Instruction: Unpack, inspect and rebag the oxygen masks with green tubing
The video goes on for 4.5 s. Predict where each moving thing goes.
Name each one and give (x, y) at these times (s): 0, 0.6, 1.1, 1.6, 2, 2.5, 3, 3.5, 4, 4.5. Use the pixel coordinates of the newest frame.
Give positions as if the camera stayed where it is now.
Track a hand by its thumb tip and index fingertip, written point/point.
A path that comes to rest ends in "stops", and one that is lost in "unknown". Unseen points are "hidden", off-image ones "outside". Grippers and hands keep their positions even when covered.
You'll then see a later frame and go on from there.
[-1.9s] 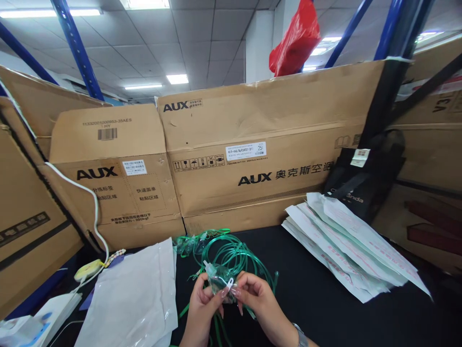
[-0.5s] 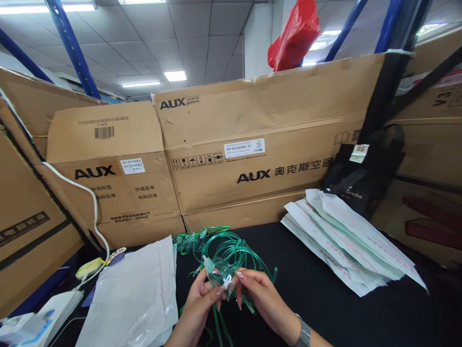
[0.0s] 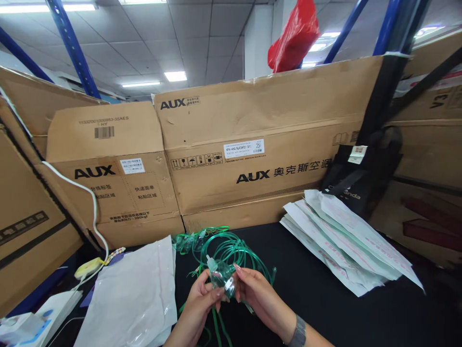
clear green oxygen mask: (222, 277) (220, 281) (182, 277) (188, 279) (216, 320) (224, 307) (219, 306) (214, 305) (227, 298) (233, 295)
green elastic strap: (219, 326) (219, 326) (219, 326) (226, 300) (238, 275) (233, 274) (252, 272) (255, 265) (242, 274) (251, 314)
left hand: (226, 286)/(223, 275) (210, 270)/(212, 267) (179, 258)/(180, 259) (188, 261)/(189, 261) (222, 294)/(217, 298) (223, 286)/(220, 290) (222, 281)/(218, 288) (218, 277)/(212, 287) (217, 279)/(225, 283) (220, 278)/(228, 277)
right hand: (237, 266)/(234, 283) (232, 271)/(233, 283) (219, 318)/(222, 297) (228, 293)/(230, 295) (242, 262)/(244, 266) (236, 273)/(233, 260) (271, 238)/(271, 228) (284, 234)/(287, 222) (251, 258)/(246, 249) (237, 278)/(236, 282)

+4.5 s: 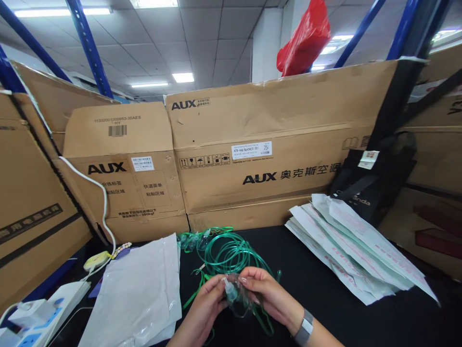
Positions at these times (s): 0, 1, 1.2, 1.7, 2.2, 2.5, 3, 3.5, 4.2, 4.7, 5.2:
clear green oxygen mask: (238, 295) (235, 281) (238, 280) (237, 283) (231, 285) (231, 286) (232, 287) (230, 288) (229, 290) (230, 292) (231, 294)
green elastic strap: (258, 313) (246, 308) (248, 308) (254, 316) (246, 312) (248, 311) (248, 309) (242, 303) (235, 278) (235, 282) (235, 286)
left hand: (225, 277)/(233, 277) (222, 279)/(220, 269) (221, 279)/(219, 264) (226, 278)/(228, 285) (225, 280)/(226, 276) (227, 280)/(228, 277) (226, 281)/(227, 276) (225, 279)/(227, 278) (224, 279)/(228, 287) (226, 278)/(228, 291) (227, 280)/(226, 293)
right hand: (243, 278)/(241, 282) (248, 268)/(246, 268) (249, 268)/(248, 267) (246, 265)/(242, 260) (240, 275)/(238, 275) (238, 277)/(235, 274) (238, 274)/(240, 278) (239, 283)/(234, 284) (237, 289)/(229, 289) (237, 290)/(232, 294) (237, 294)/(234, 299)

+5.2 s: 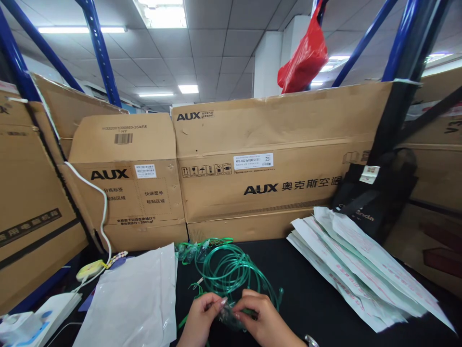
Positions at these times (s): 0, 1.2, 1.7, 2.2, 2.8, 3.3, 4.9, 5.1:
clear green oxygen mask: (230, 313) (231, 313) (232, 319) (235, 314) (237, 308) (234, 303) (198, 276) (197, 275)
green elastic strap: (234, 305) (242, 302) hidden hidden (250, 323) (239, 315) (244, 281) (246, 280)
left hand: (226, 297)/(225, 312) (227, 301)/(227, 307) (233, 313)/(215, 300) (236, 320)/(237, 329) (227, 299)/(226, 314) (219, 287)/(235, 310) (189, 275)/(193, 269) (187, 275)/(191, 267)
right hand: (237, 313)/(232, 319) (234, 306)/(232, 300) (231, 309)/(236, 311) (233, 305)/(241, 309) (242, 287)/(237, 278) (243, 293)/(244, 303) (264, 258)/(254, 274) (270, 257)/(264, 267)

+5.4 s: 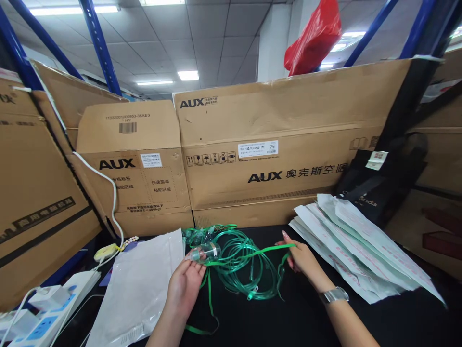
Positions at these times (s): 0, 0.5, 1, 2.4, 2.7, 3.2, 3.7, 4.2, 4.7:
clear green oxygen mask: (205, 254) (206, 269) (203, 272) (228, 279) (228, 279) (231, 284) (231, 285) (232, 289) (231, 291)
green elastic strap: (256, 254) (257, 262) (263, 270) (266, 332) (268, 333) (251, 331) (247, 324) (244, 325) (243, 328)
left hand: (194, 256)/(196, 249) (198, 254)/(198, 255) (197, 259)/(196, 258) (219, 260)/(220, 274) (219, 261)/(220, 274) (225, 267)/(226, 281) (228, 269)/(228, 283) (228, 269)/(226, 284) (229, 270)/(225, 285)
right hand: (283, 234)/(275, 245) (292, 236)/(288, 224) (303, 235)/(308, 228) (257, 252)/(249, 247) (254, 260)/(245, 258) (254, 251)/(250, 260) (253, 254)/(248, 256) (243, 275)/(244, 277) (241, 282)/(241, 285)

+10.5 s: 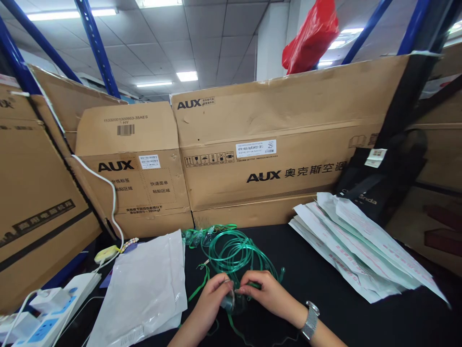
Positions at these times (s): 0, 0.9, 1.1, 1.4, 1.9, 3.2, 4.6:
clear green oxygen mask: (234, 301) (234, 298) (239, 296) (242, 297) (235, 289) (247, 270) (196, 260)
green elastic strap: (240, 334) (240, 327) (246, 323) (249, 320) (243, 308) (242, 284) (206, 290)
left hand: (234, 279)/(229, 293) (232, 278)/(232, 290) (238, 283)/(239, 292) (242, 288)/(240, 299) (231, 273)/(233, 285) (227, 270)/(231, 271) (190, 248)/(189, 246)
right hand: (238, 287)/(241, 293) (239, 274)/(239, 279) (239, 274)/(239, 284) (241, 273)/(244, 281) (241, 273)/(240, 283) (248, 266)/(246, 266) (227, 263)/(223, 266)

